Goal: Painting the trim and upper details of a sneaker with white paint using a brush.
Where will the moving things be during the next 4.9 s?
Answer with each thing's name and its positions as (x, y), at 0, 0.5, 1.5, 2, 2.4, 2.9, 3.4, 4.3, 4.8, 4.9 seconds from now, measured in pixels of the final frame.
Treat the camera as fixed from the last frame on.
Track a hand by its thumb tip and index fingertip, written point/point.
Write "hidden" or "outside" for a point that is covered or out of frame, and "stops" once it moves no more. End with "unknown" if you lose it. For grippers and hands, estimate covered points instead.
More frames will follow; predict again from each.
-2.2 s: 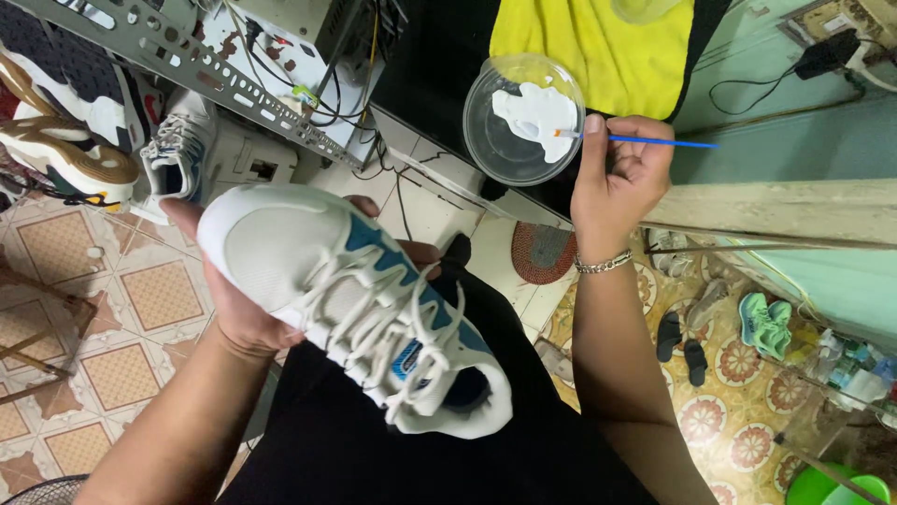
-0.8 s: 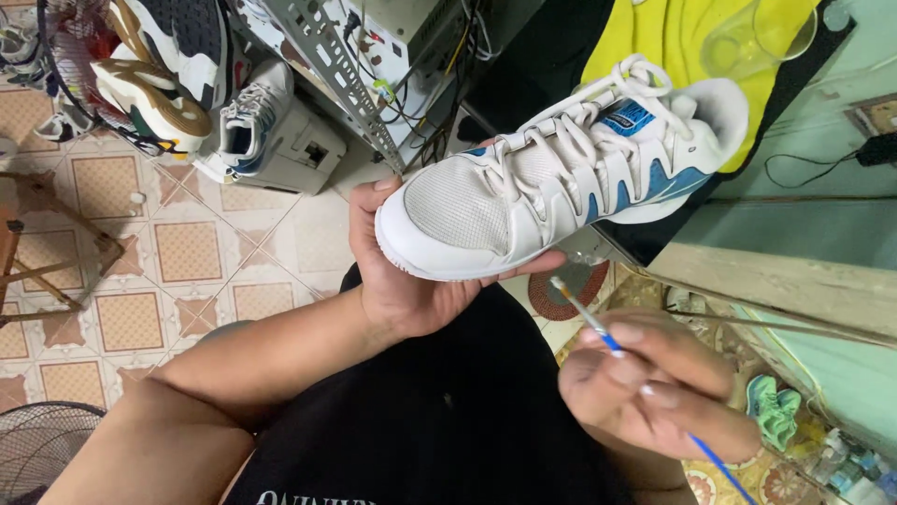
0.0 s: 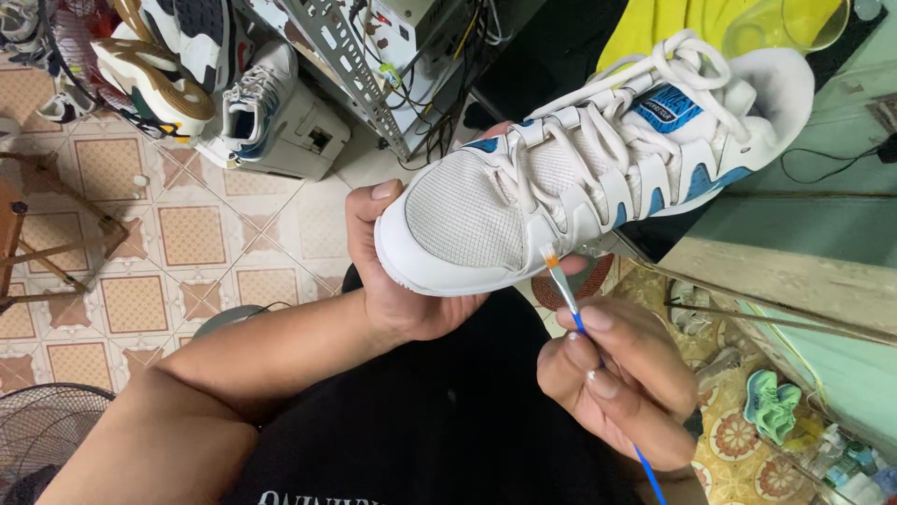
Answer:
white and blue sneaker: (591, 171) (594, 171) (593, 176) (595, 173) (588, 167) (591, 166) (587, 171) (576, 168) (455, 148) (446, 145)
blue-handled paintbrush: (607, 376) (603, 379) (599, 376) (603, 375) (609, 381) (613, 380) (610, 386) (619, 391) (758, 215) (740, 200)
left hand: (381, 180)/(519, 131) (380, 186)/(520, 127) (377, 198)/(509, 129) (376, 198)/(501, 138) (373, 192)/(503, 128) (374, 184)/(503, 129) (369, 190)/(508, 138) (361, 176)/(500, 129) (306, 166)/(414, 143) (298, 166)/(400, 137)
right hand: (575, 335)/(620, 372) (573, 337)/(613, 370) (572, 337)/(614, 376) (571, 332)/(613, 366) (586, 349)/(625, 379) (583, 343)/(629, 371) (578, 351)/(624, 377) (557, 353)/(616, 370) (733, 181)/(758, 202) (707, 167)/(732, 185)

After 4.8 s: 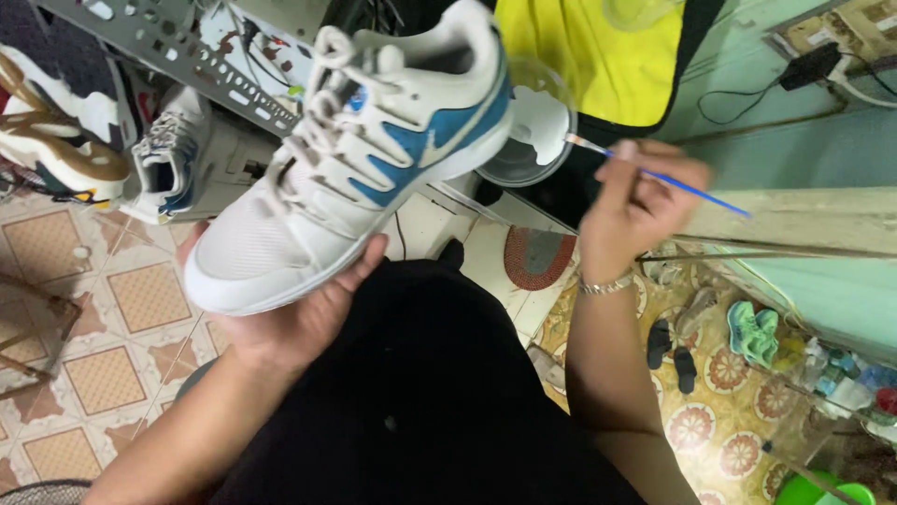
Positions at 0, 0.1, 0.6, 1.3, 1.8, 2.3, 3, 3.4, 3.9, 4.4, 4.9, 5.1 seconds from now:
white and blue sneaker: (350, 168) (342, 167) (331, 159) (376, 165) (408, 170) (412, 174) (407, 177) (404, 179) (406, 180) (410, 173) stops
blue-handled paintbrush: (657, 175) (641, 163) (618, 155) (580, 301) (513, 301) (519, 321) (517, 316) (522, 316) (524, 312) (523, 328) (513, 327) (516, 337)
left hand: (190, 220)/(308, 171) (185, 220)/(292, 168) (169, 221)/(276, 162) (217, 222)/(331, 169) (240, 219)/(363, 174) (238, 224)/(361, 175) (219, 228)/(339, 167) (212, 234)/(328, 167) (209, 235)/(327, 165) (213, 229)/(341, 167) (216, 226)/(359, 177) (221, 223)/(361, 177)
right hand: (628, 147)/(655, 163) (606, 137)/(632, 150) (585, 133)/(606, 143) (560, 269)/(585, 281) (473, 269)/(519, 280) (477, 277)/(520, 296) (474, 281)/(523, 294) (471, 280)/(523, 289) (477, 278)/(531, 287) (476, 297)/(526, 305) (466, 295)/(511, 306) (473, 298)/(520, 312)

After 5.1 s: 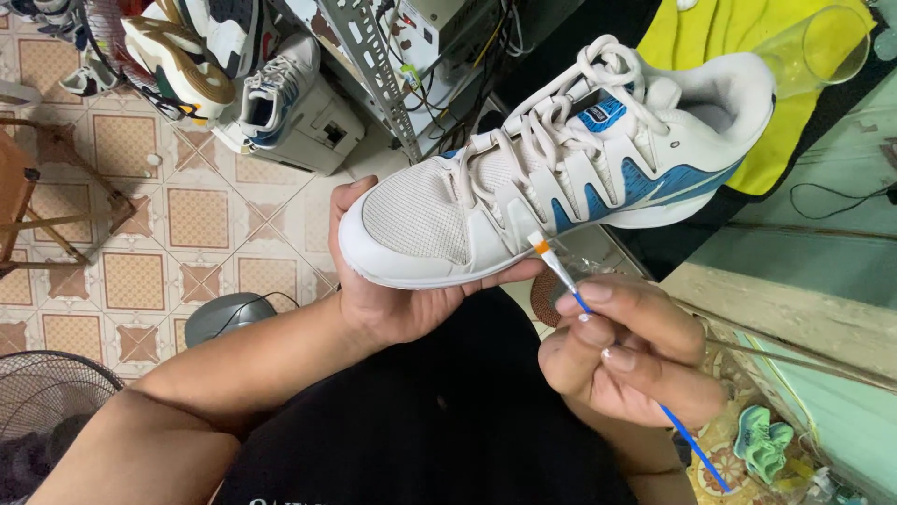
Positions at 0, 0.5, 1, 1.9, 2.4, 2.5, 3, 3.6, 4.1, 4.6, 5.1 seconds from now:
white and blue sneaker: (558, 170) (552, 166) (552, 166) (470, 149) (521, 157) (524, 158) (528, 163) (532, 164) (534, 165) (531, 159) (537, 165)
blue-handled paintbrush: (629, 362) (622, 348) (622, 347) (745, 216) (646, 321) (628, 311) (613, 305) (614, 311) (614, 316) (631, 323) (626, 319)
left hand: (363, 164)/(499, 160) (362, 163)/(496, 162) (362, 164)/(496, 160) (323, 164)/(434, 143) (356, 162)/(469, 151) (359, 164)/(472, 153) (357, 166)/(477, 160) (360, 167)/(478, 159) (358, 165)/(479, 160) (355, 165)/(475, 154) (361, 165)/(480, 160)
right hand: (589, 311)/(642, 340) (575, 300)/(626, 325) (572, 308)/(629, 328) (720, 183)/(736, 201) (629, 295)/(676, 313) (583, 280)/(636, 296) (562, 264)/(613, 282) (566, 265)/(614, 283) (574, 274)/(626, 294) (584, 271)/(634, 295) (567, 272)/(618, 290)

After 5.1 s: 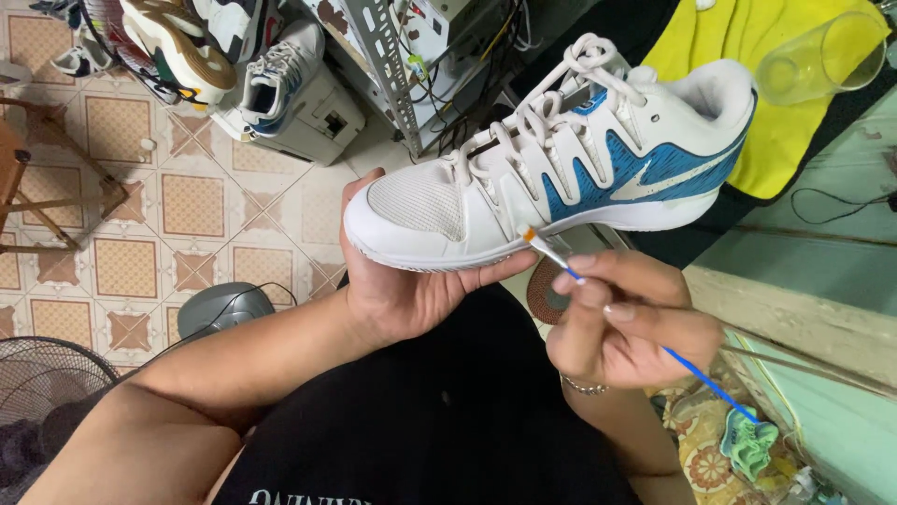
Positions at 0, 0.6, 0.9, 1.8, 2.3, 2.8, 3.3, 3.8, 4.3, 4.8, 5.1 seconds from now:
white and blue sneaker: (554, 167) (554, 165) (553, 163) (555, 164) (554, 165) (556, 169) (550, 172) (517, 158) (463, 149) (473, 143) (484, 149)
blue-handled paintbrush: (641, 325) (663, 315) (666, 321) (666, 332) (649, 336) (638, 340) (637, 337) (774, 319) (754, 203) (765, 269) (600, 322)
left hand: (375, 160)/(496, 160) (374, 158)/(495, 156) (373, 158)/(494, 155) (373, 157)/(498, 157) (374, 158)/(497, 156) (375, 157)/(503, 160) (375, 159)/(501, 160) (350, 165)/(468, 150) (336, 177)/(431, 143) (357, 175)/(459, 145) (360, 183)/(462, 153)
right hand: (582, 276)/(634, 296) (611, 268)/(656, 290) (616, 270)/(665, 293) (617, 270)/(663, 296) (602, 276)/(653, 304) (594, 293)/(649, 318) (606, 287)/(650, 310) (768, 280)/(773, 304) (726, 175)/(745, 192) (745, 230)/(760, 249) (576, 288)/(615, 303)

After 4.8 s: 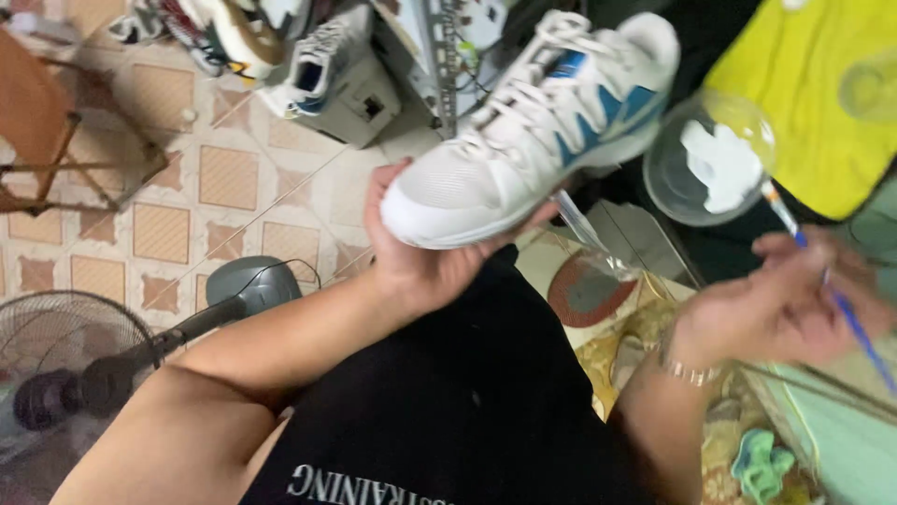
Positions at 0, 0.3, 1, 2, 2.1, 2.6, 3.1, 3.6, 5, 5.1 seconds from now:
white and blue sneaker: (533, 129) (544, 136) stops
blue-handled paintbrush: (833, 290) (654, 329) (592, 312) (606, 311) (598, 311) (612, 310) (602, 313) (615, 315) (619, 317) (622, 316)
right hand: (815, 246)/(828, 269) (631, 291)/(673, 311) (549, 275)/(597, 287) (560, 271)/(607, 285) (554, 271)/(601, 286) (563, 268)/(608, 284) (561, 270)/(606, 286) (572, 270)/(617, 289) (576, 265)/(620, 288) (582, 266)/(624, 290)

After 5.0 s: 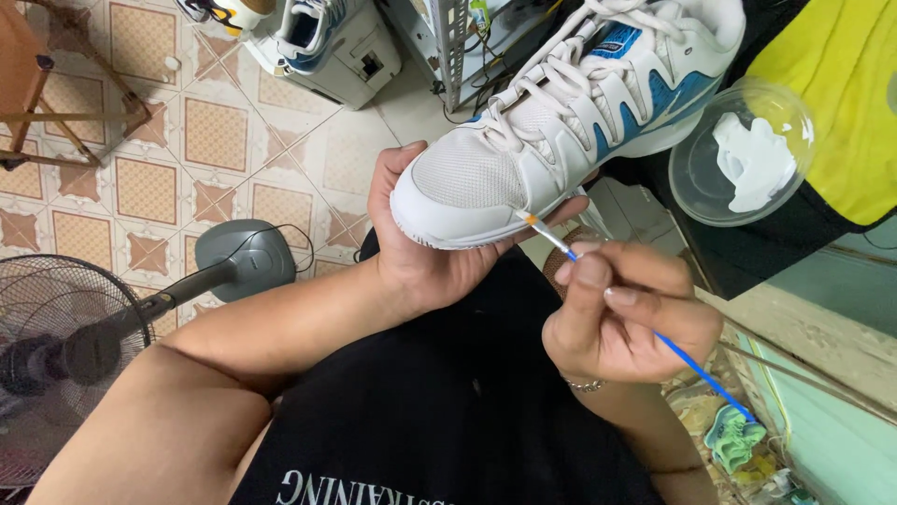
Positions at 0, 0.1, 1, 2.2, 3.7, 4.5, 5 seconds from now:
white and blue sneaker: (569, 115) (568, 117) (571, 112) (544, 101) (560, 110) stops
blue-handled paintbrush: (639, 317) (643, 316) (667, 328) (879, 270) (626, 290) (633, 293) (643, 292)
left hand: (413, 136)/(537, 120) (412, 137)/(537, 119) (415, 134)/(536, 112) (401, 118)/(516, 100) (412, 129)/(531, 115) stops
right hand: (596, 260)/(642, 286) (601, 260)/(646, 288) (635, 264)/(677, 291) (871, 226)/(878, 259) (582, 249)/(629, 266) (597, 244)/(643, 265) (607, 240)/(649, 264)

